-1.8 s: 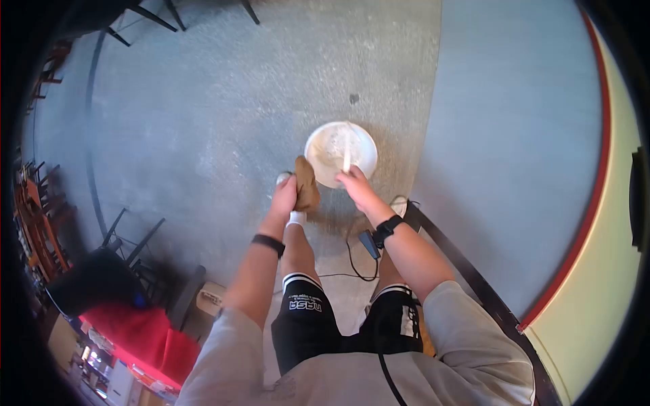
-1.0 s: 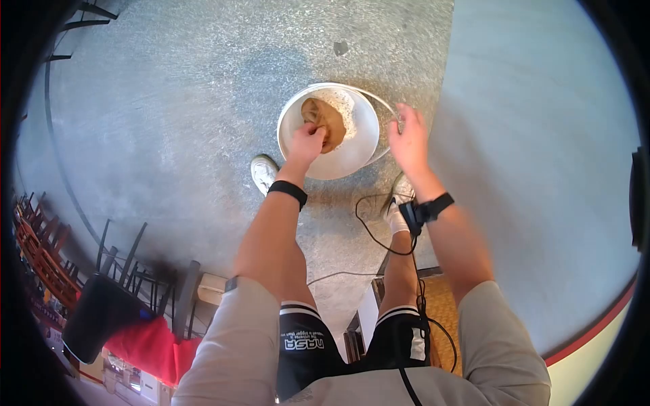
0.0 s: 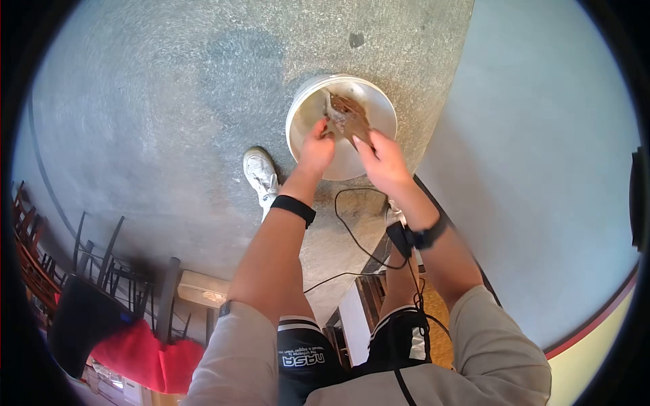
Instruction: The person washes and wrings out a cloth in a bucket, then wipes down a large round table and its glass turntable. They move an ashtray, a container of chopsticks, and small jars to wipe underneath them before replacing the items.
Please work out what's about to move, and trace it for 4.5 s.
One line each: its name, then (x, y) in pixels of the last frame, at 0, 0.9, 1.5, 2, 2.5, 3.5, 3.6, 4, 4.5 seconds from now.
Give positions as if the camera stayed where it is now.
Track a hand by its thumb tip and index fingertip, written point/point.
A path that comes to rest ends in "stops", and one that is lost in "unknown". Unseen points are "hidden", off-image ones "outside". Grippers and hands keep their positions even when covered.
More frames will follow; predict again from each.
brown cloth: (349, 118) (335, 128) (336, 129) (335, 121) (324, 106) (355, 145) (347, 139) (345, 147) (344, 152)
left hand: (330, 132)/(329, 118) (319, 124)/(316, 121) (326, 120)/(343, 119) (326, 116)/(324, 115) (323, 127)/(312, 124) (346, 140)/(353, 131) (357, 129)/(354, 128) (344, 125)/(348, 120) (352, 131)/(356, 124)
right hand: (357, 139)/(358, 139) (339, 120)/(337, 128) (330, 138)/(339, 123) (353, 99)/(361, 101) (343, 117)/(341, 113) (360, 143)/(351, 140) (351, 141)/(339, 139) (373, 124)/(359, 124) (348, 133)/(332, 145)

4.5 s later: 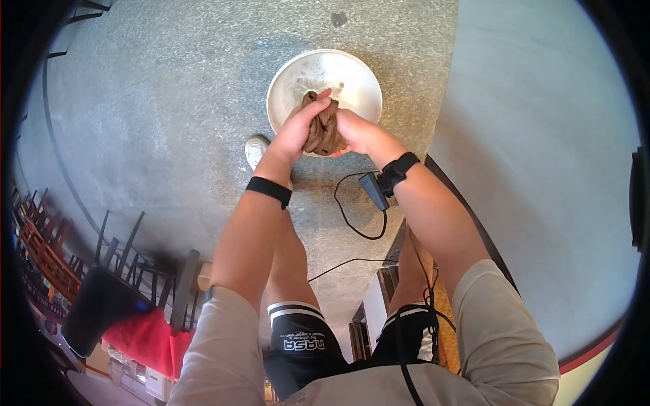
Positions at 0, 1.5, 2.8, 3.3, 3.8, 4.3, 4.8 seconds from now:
brown cloth: (322, 125) (317, 100) (323, 126) (326, 115) (348, 151) (324, 125) (325, 124)
left hand: (322, 101)/(331, 96) (330, 96)/(317, 93) (337, 107)/(326, 108) (328, 97)/(316, 99) (355, 135)/(353, 125) (335, 100)/(325, 103) (321, 84)/(318, 99)
right hand: (324, 105)/(312, 121) (320, 132)/(328, 119) (305, 141)/(313, 136) (321, 128)/(330, 114) (384, 123)/(315, 140) (313, 142)/(316, 139) (311, 141)/(320, 129)

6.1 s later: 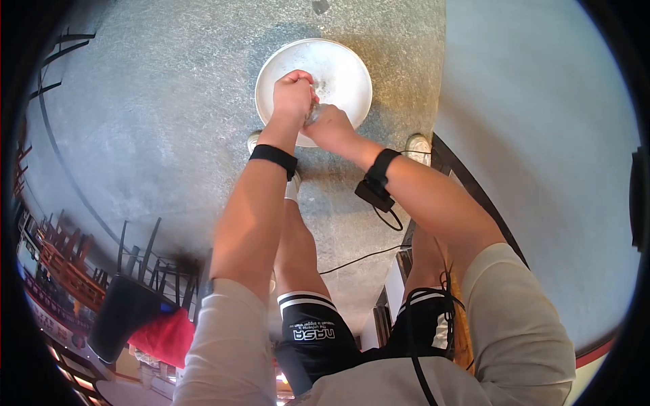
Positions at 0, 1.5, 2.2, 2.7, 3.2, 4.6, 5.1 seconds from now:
brown cloth: (312, 108) (464, 378) (571, 338) hidden hidden hidden hidden
left hand: (306, 84)/(314, 81) (434, 364)/(436, 345) (581, 337)/(580, 328) unknown
right hand: (303, 130)/(313, 129) (454, 386)/(460, 374) (570, 344)/(573, 335) unknown

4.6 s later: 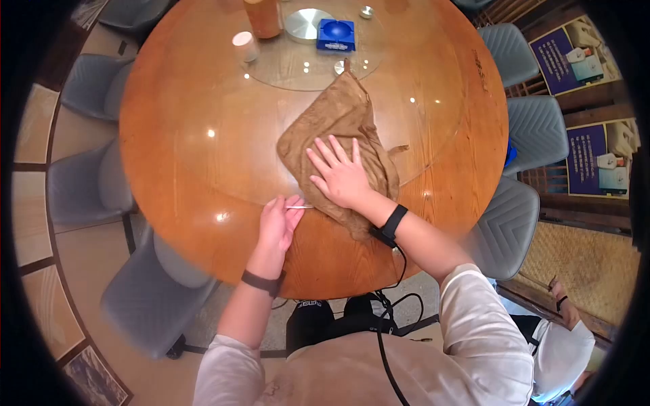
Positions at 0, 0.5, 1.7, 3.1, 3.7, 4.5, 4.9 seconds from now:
brown cloth: (338, 152) (429, 122) (301, 168) (403, 124) (425, 88) (411, 63) (307, 164)
round glass turntable: (310, 76) (314, 82) (321, 68) (317, 74) (315, 70) (314, 71) (320, 71)
left hand: (279, 193)/(286, 194) (249, 210)/(254, 208) (260, 215)/(274, 207) (270, 227)/(285, 223) (229, 207)/(232, 202) (175, 179)/(183, 177) (269, 225)/(284, 221)
right hand: (313, 178)/(310, 150) (399, 119)/(409, 96) (276, 200)/(265, 170) (358, 134)/(367, 99) (399, 72)/(413, 54) (386, 55)/(399, 37) (293, 223)/(277, 190)

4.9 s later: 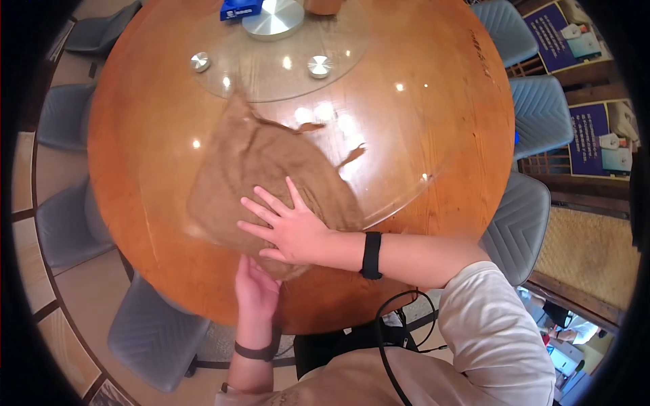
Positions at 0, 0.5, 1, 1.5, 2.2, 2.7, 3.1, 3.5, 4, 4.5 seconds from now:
brown cloth: (272, 188) (408, 110) (285, 137) (315, 179) (376, 122) (378, 120) (356, 128) (375, 120) (330, 167) (410, 93)
round glass turntable: (279, 86) (275, 95) (281, 89) (281, 89) (277, 90) (278, 88) (281, 84) (283, 85) (286, 79) (289, 77)
left hand: (242, 254)/(257, 248) (188, 247)/(204, 238) (222, 239)/(235, 232) (258, 256)/(275, 246) (265, 249)/(278, 241) (186, 238)/(196, 230) (282, 250)/(297, 243) (191, 243)/(199, 234) (304, 254)/(309, 244) (199, 240)/(210, 230)
right hand: (264, 251)/(244, 218) (377, 106)/(387, 78) (266, 151)/(262, 117) (281, 232)/(269, 193) (342, 148)/(346, 109) (369, 115)/(368, 85) (314, 180)/(307, 139) (365, 124)/(364, 92) (301, 234)/(287, 193) (397, 99)/(404, 72)

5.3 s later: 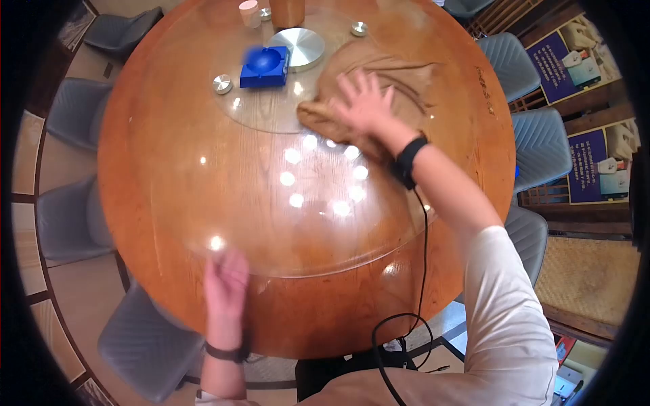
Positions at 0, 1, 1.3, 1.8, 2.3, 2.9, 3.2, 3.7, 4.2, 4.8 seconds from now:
brown cloth: (371, 99) (300, 195) (367, 157) (305, 173) (407, 149) (350, 198) (415, 155) (389, 170) (356, 192) (286, 161)
round glass turntable: (299, 116) (300, 122) (294, 123) (303, 128) (304, 141) (302, 137) stops
small toothpick jar with pale pink lid: (250, 13) (250, 13) (250, 13) (250, 13) (250, 13) (250, 13) (250, 13) (250, 13) (302, 133) (202, 185)
left hand: (209, 256)/(224, 250) (269, 276)/(282, 270) (203, 260)/(211, 254) (287, 279)/(297, 271) (206, 270)/(212, 265) (259, 275)/(266, 278) (191, 267)/(185, 264) (318, 163)/(293, 138) (313, 132)/(297, 104) (227, 179)/(208, 157)
right hand: (334, 103)/(343, 76) (290, 256)/(272, 224) (358, 156)/(361, 130) (272, 210)/(267, 176) (397, 148)/(409, 126) (342, 218)/(338, 188) (408, 159)/(418, 135) (371, 182)/(378, 151) (344, 205)/(348, 168) (245, 172)/(246, 141)

